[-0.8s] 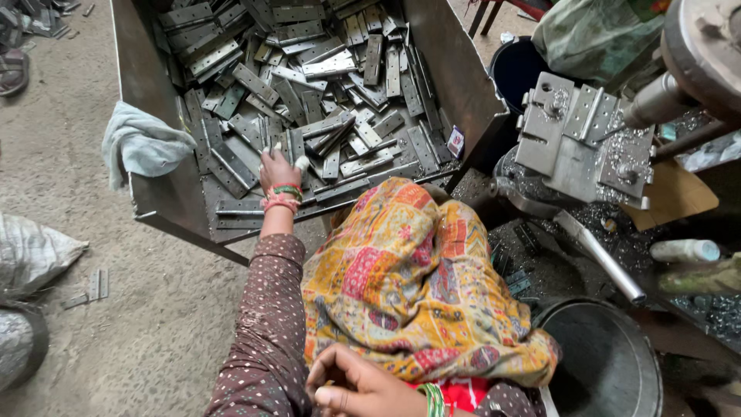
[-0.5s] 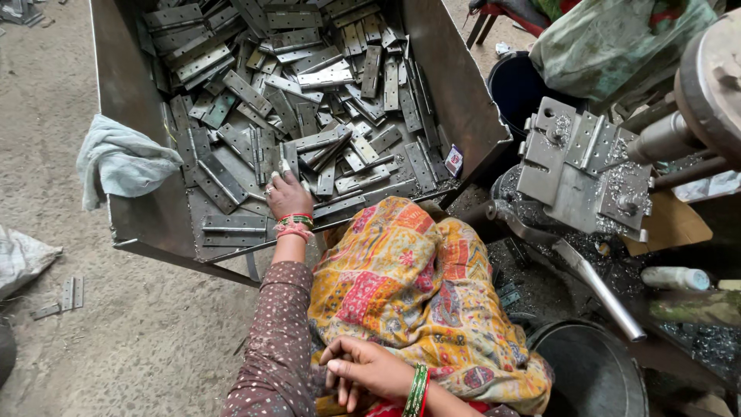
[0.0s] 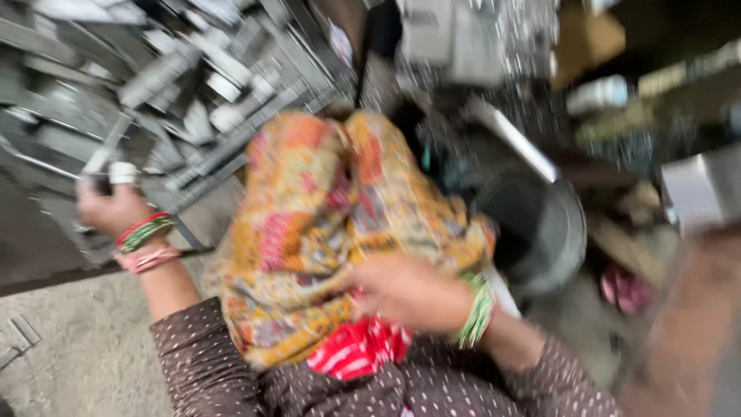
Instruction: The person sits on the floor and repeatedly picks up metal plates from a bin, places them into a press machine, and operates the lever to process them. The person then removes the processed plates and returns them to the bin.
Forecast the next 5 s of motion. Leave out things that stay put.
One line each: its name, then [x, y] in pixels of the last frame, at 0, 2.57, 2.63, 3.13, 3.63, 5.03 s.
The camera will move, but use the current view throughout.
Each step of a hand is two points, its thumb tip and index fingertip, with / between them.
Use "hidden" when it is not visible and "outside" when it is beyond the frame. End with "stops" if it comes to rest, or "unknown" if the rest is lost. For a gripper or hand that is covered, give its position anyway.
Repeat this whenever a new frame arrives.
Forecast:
right hand: [368, 311]/[349, 292] [443, 361]/[439, 339] [443, 360]/[440, 340] [479, 348]/[478, 344] [629, 282]/[634, 279] [502, 352]/[480, 318]

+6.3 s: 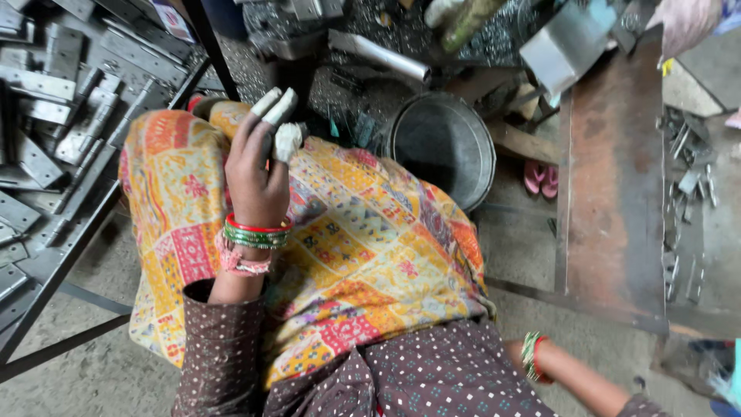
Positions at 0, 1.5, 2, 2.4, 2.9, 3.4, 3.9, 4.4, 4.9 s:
metal press lever: [388, 57] [367, 84] [367, 94] [366, 57] [365, 82] [367, 84] [364, 94] [387, 58] [380, 55]
steel hinge plate: hidden outside outside outside outside outside outside [335, 19] outside
left hand: [284, 139]/[282, 103] [315, 14]/[303, 9] [310, 17]/[303, 9] outside outside outside outside [334, 44]/[326, 26] outside
right hand: [494, 364]/[484, 357] [366, 124]/[376, 111] [364, 129]/[376, 121] [364, 105]/[380, 96] [361, 120]/[377, 110] [361, 126]/[374, 117] [362, 129]/[374, 119] [379, 76]/[390, 70] [382, 77]/[395, 69]

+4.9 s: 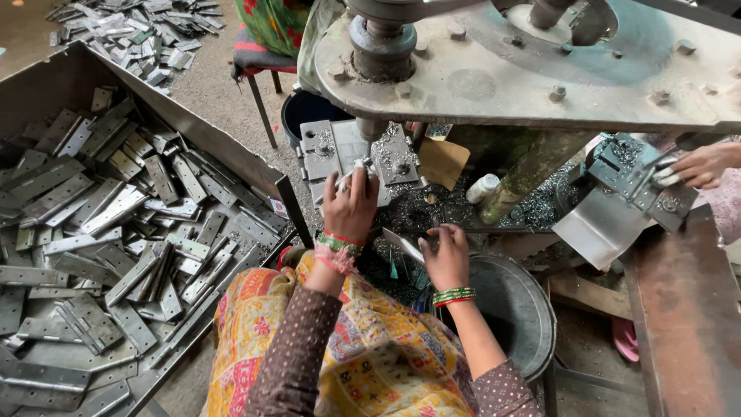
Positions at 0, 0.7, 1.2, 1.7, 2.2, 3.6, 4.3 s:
metal press lever: [404, 246] [404, 245] [408, 257] [407, 258] [407, 262] [426, 242] [421, 241]
steel hinge plate: [357, 175] [364, 175] [365, 175] [359, 159] [355, 145] [355, 136] [355, 136]
left hand: [370, 190]/[366, 183] [375, 208]/[365, 198] [368, 206]/[362, 197] [364, 193]/[358, 184] [362, 180]/[359, 181] [185, 320]/[177, 320] [178, 332]/[172, 332]
right hand: [422, 241]/[434, 234] [418, 249]/[430, 241] [412, 278]/[425, 269] [412, 280]/[424, 271] [410, 278]/[422, 278] [428, 259]/[445, 260] [423, 259]/[438, 257]

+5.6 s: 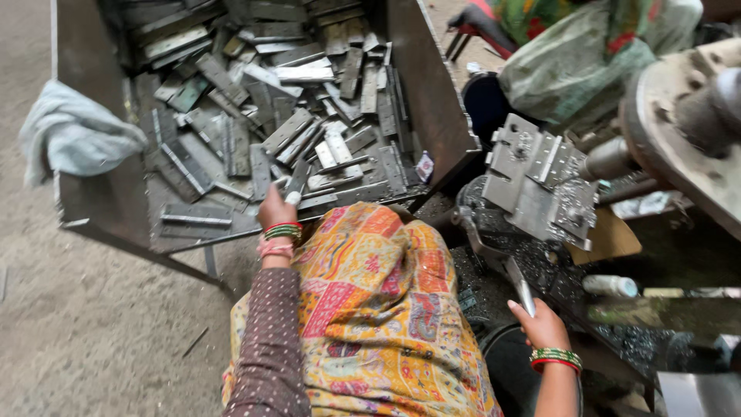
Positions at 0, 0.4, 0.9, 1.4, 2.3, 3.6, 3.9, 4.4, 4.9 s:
metal press lever: [520, 285] [514, 289] [508, 287] [509, 286] [503, 288] [507, 280] [491, 294] [487, 297] [520, 284]
steel hinge plate: [296, 182] [423, 143] [534, 200] [530, 209] [547, 200] [559, 178] [559, 177] [562, 163] [547, 227]
left hand: [290, 196]/[279, 188] [396, 165]/[392, 141] [496, 207]/[517, 187] [522, 245]/[506, 227] [529, 224]/[529, 212] [537, 206]/[531, 201] [535, 206]/[527, 203] [533, 190]/[523, 194] [532, 247]/[531, 237]
right hand: [508, 303]/[519, 311] [504, 304]/[518, 314] [498, 302]/[514, 312] [496, 304]/[517, 311] [491, 306]/[506, 317] [494, 303]/[508, 314] [481, 312]/[492, 320] [479, 311]/[488, 320] [538, 290]/[550, 295]

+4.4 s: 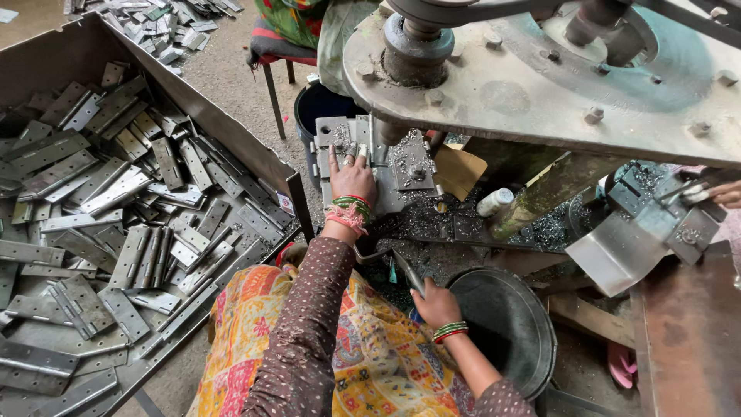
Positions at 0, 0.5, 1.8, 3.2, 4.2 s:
metal press lever: [409, 273] [410, 251] [413, 254] [411, 262] [411, 250]
steel hinge plate: [369, 138] [388, 197] [355, 183] [377, 171] [374, 147]
left hand: [366, 173]/[365, 180] [388, 221]/[384, 213] [359, 206]/[338, 185] [378, 206]/[372, 195] [377, 178]/[374, 176]
right hand: [411, 290]/[424, 290] [424, 246]/[438, 240] [428, 245]/[438, 240] [410, 284]/[424, 279] [412, 273]/[432, 272]

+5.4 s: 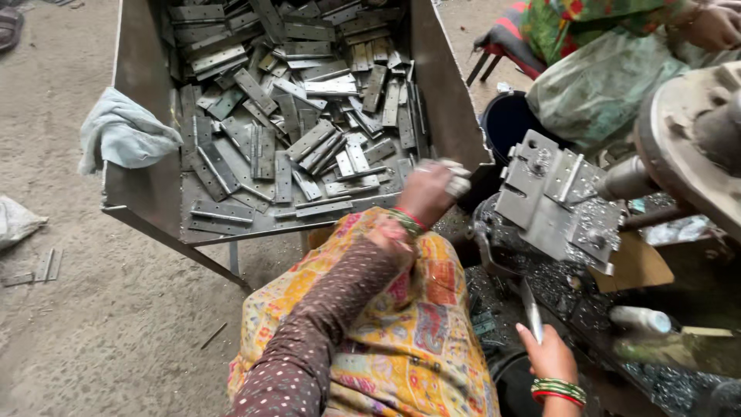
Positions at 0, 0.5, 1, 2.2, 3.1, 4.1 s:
metal press lever: [530, 307] [527, 317] [522, 306] [510, 301] [501, 303] [503, 305]
steel hinge plate: [310, 140] [310, 144] [325, 140] [555, 214] [563, 198] [573, 180]
left hand: [449, 193]/[452, 180] [297, 153]/[295, 144] [326, 153]/[331, 147] [530, 243]/[528, 228] [531, 227]/[529, 216] [539, 209]/[529, 211]
right hand: [518, 330]/[532, 345] [516, 337]/[529, 350] [512, 323]/[525, 338] [499, 317]/[513, 331] [487, 321]/[496, 333] [492, 320]/[503, 335]

